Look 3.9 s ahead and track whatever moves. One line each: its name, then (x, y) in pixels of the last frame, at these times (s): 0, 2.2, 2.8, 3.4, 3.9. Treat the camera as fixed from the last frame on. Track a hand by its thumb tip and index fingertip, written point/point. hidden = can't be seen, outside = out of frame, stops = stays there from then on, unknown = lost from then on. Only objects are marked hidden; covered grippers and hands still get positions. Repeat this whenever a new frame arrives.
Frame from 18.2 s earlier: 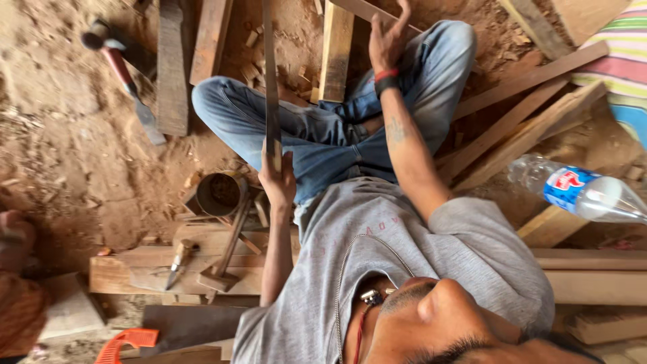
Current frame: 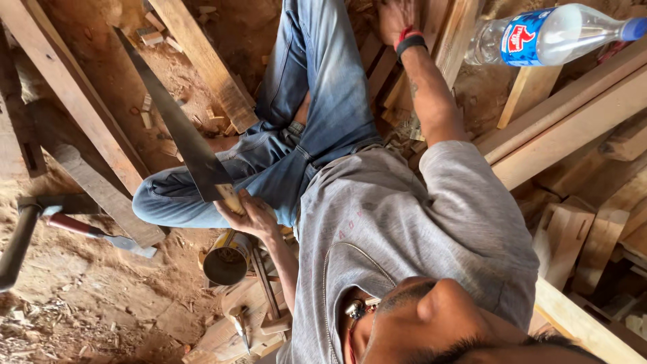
hand saw with wooden handle: (184, 131) (166, 136) (169, 141) (174, 135) (179, 126)
brown wooden strip: (382, 56) hidden hidden hidden (405, 53)
left hand: (242, 193)/(213, 193) (229, 209)/(196, 209) (226, 206)/(194, 208) (233, 199)/(203, 200) (239, 197)/(210, 198)
right hand: (369, 20)/(375, 7) (382, 96)/(376, 79) (376, 124)/(358, 98) (379, 108)/(365, 90) (396, 108)/(384, 88)

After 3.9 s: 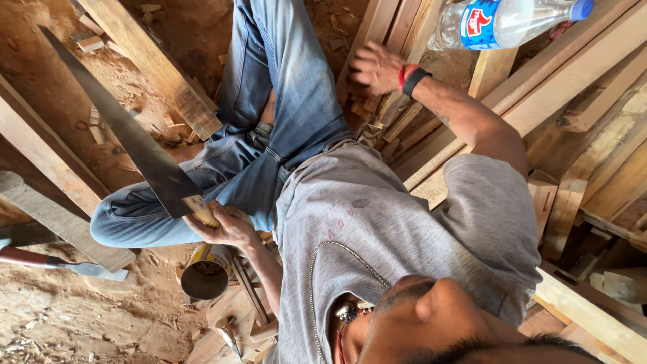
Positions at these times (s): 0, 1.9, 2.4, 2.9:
hand saw with wooden handle: (136, 136) (137, 153) (139, 142) (141, 134)
brown wooden strip: (368, 40) (380, 8) stops
left hand: (212, 205)/(181, 209) (213, 214)/(187, 212) (213, 196)/(189, 197) (220, 184)/(191, 186)

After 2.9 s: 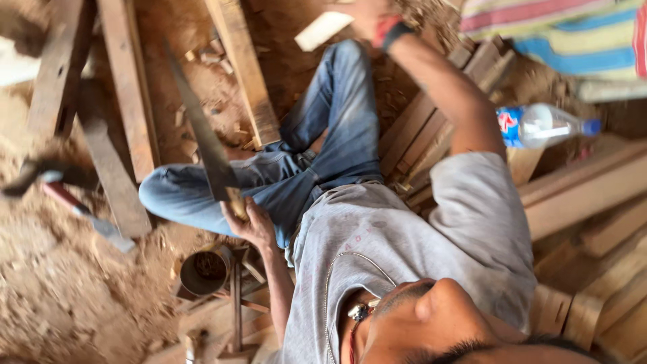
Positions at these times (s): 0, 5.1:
hand saw with wooden handle: (205, 136) (235, 94)
left hand: (248, 201)/(223, 194) (253, 113)/(227, 92)

